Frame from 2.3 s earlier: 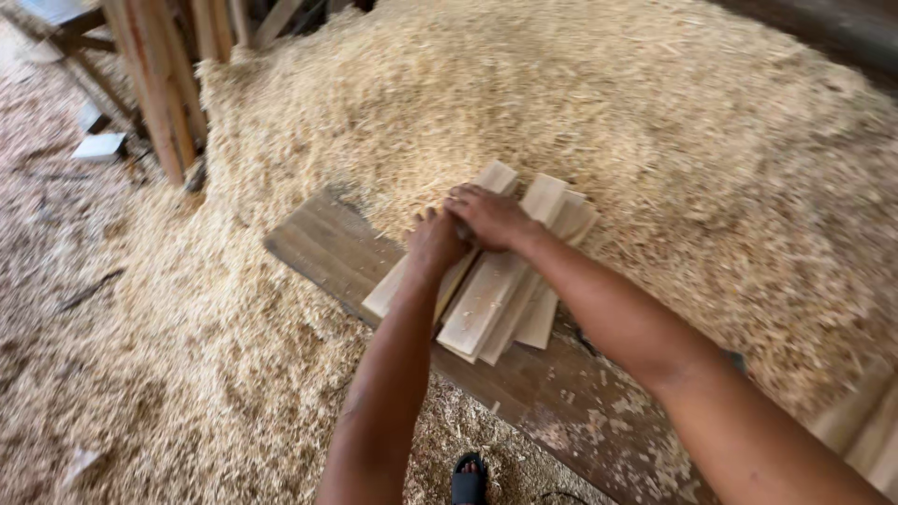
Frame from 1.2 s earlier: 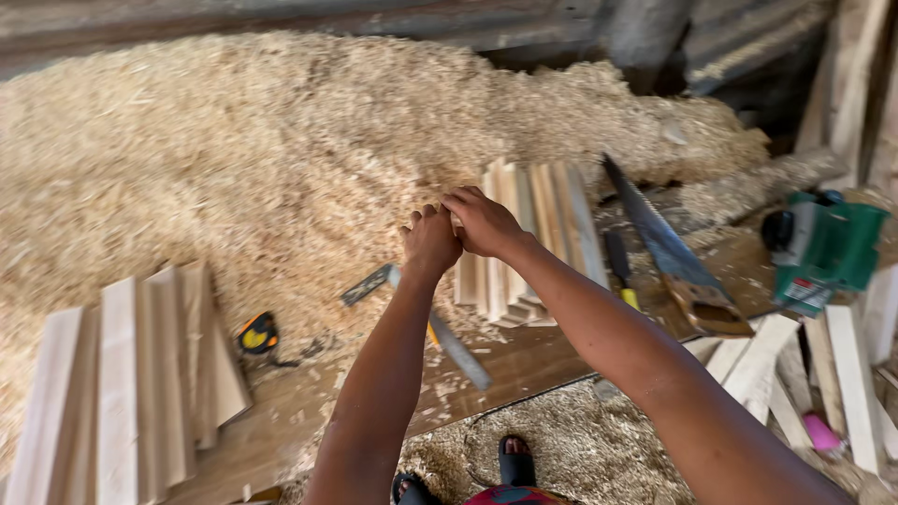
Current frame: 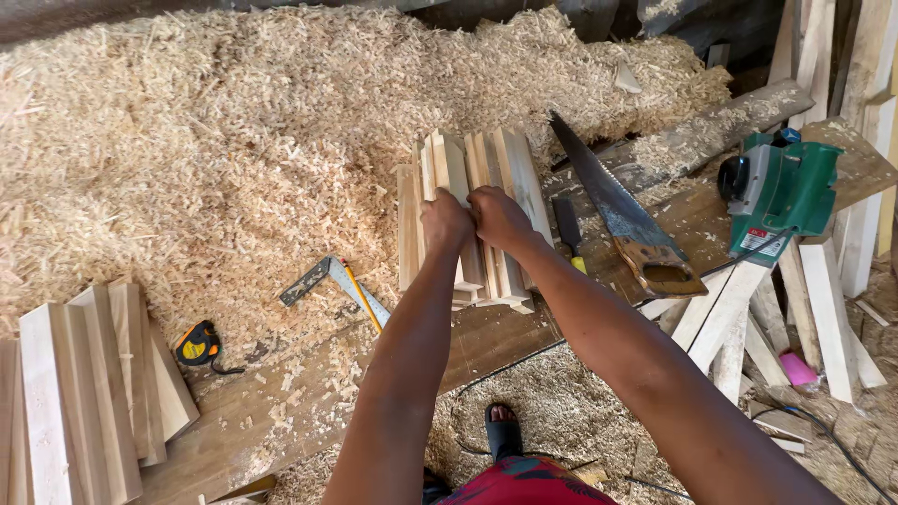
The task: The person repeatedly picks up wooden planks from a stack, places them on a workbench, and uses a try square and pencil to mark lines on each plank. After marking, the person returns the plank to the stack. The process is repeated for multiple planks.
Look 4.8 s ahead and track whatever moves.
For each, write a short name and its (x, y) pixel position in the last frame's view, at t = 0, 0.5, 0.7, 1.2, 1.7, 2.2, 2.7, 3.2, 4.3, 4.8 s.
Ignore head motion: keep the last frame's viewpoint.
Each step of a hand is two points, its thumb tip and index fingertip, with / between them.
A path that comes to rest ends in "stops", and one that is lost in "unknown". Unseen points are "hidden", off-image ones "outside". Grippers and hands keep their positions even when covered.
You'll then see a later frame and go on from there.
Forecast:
pale wooden plank: (457, 210) (355, 211) (298, 244) (277, 341) (297, 359) (285, 373) stops
metal try square: (352, 286) (352, 286) (352, 286) (352, 286) (352, 286) (352, 286) (351, 293) (354, 293) (356, 349) (359, 349)
yellow pencil: (362, 296) (362, 296) (362, 296) (362, 296) (362, 296) (362, 296) (366, 298) (361, 288) (372, 321) (372, 296)
left hand: (466, 210)/(441, 193) (378, 211)/(357, 214) (336, 237)/(317, 244) (306, 319)/(298, 340) (320, 339)/(333, 354) (323, 331)/(334, 346) (330, 280)/(323, 266) (330, 285)/(329, 270) (362, 314)/(329, 291) (365, 315)/(331, 290)
right hand: (477, 215)/(469, 202) (389, 233)/(378, 207) (347, 255)/(329, 231) (314, 331)/(287, 322) (341, 359)/(305, 340) (336, 344)/(312, 330) (382, 290)/(387, 272) (387, 306)/(394, 289) (392, 308)/(398, 312) (381, 277)/(385, 279)

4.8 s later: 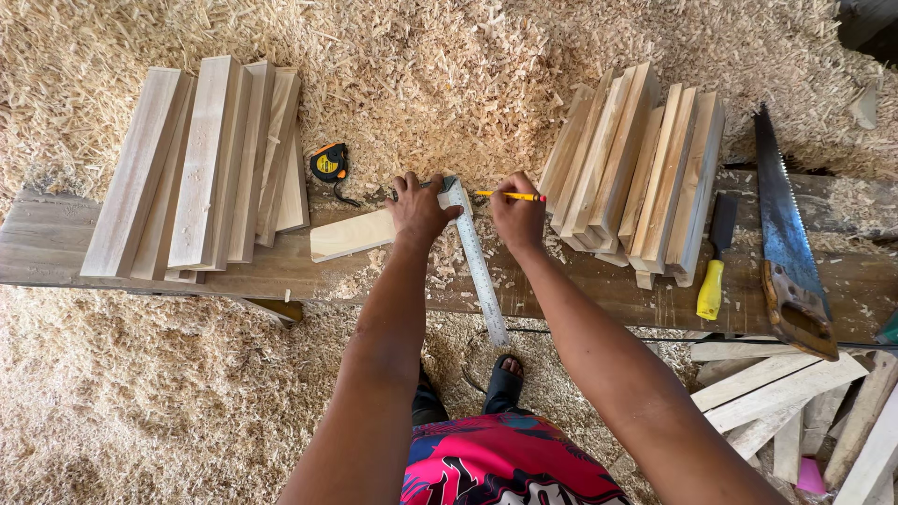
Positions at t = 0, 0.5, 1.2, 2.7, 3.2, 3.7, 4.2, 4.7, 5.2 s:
metal try square: (470, 238) (473, 239) (472, 237) (474, 240) (474, 240) (469, 230) (469, 192) (463, 165) (453, 161)
yellow pencil: (511, 195) (500, 203) (501, 211) (510, 220) (496, 220) (475, 233) (475, 187) (472, 164) (463, 161)
left hand: (460, 216)/(441, 178) (462, 216)/(440, 176) (464, 219)/(441, 178) (467, 215)/(441, 175) (465, 217)/(442, 177) (466, 216)/(444, 178) (468, 185)/(441, 143) (458, 181)/(440, 148) (448, 188)/(434, 153)
right hand: (496, 188)/(499, 192) (489, 197)/(484, 193) (490, 204)/(484, 203) (498, 210)/(499, 219) (481, 210)/(492, 222) (465, 235)/(482, 222) (471, 206)/(484, 197) (476, 189)/(482, 167) (469, 188)/(470, 170)

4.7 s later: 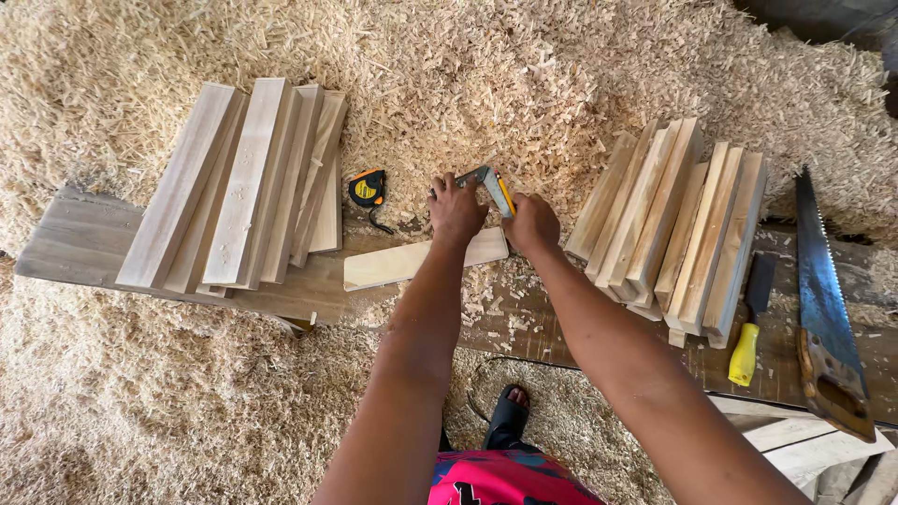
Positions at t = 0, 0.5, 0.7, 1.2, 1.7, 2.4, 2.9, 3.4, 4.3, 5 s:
pale wooden plank: (422, 260) (422, 260) (422, 260) (428, 259) (431, 250) (280, 148) (199, 174) (201, 186) (178, 177) (178, 177)
metal try square: (504, 206) (495, 202) (493, 193) (505, 235) stops
yellow pencil: (509, 203) (503, 200) (507, 208) (517, 229) stops
left hand: (486, 211)/(472, 177) (476, 218)/(465, 182) (451, 225)/(446, 200) (434, 270)/(426, 230) (438, 263)/(437, 228) (338, 162)/(309, 134) (272, 170)/(231, 162) (260, 180)/(216, 174) (451, 183)/(441, 153) (643, 221)/(640, 199)
right hand: (505, 221)/(512, 200) (498, 220)/(500, 202) (475, 221)/(470, 196) (444, 265)/(437, 227) (458, 263)/(446, 224) (348, 155)/(314, 119) (275, 171)/(231, 145) (269, 185)/(217, 163) (457, 181)/(449, 154) (648, 220)/(668, 191)

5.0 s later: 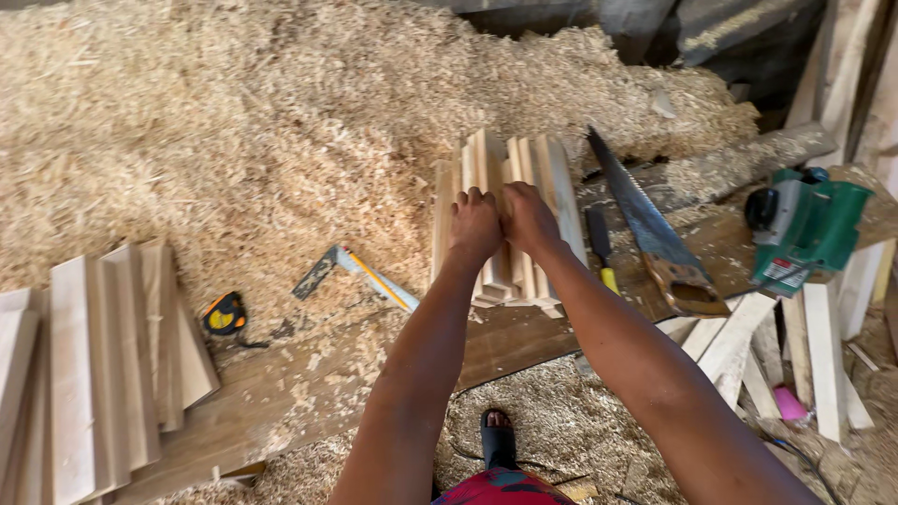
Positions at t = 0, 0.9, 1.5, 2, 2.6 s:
pale wooden plank: (560, 203) (561, 212) (501, 182) (371, 255) (317, 350)
left hand: (498, 220)/(488, 203) (538, 233)/(534, 221) (518, 210)/(521, 177) (390, 259)/(377, 230) (342, 351)/(328, 333)
right hand: (502, 217)/(503, 188) (535, 239)/(557, 226) (508, 214)/(521, 185) (401, 258)/(381, 228) (354, 342)/(326, 320)

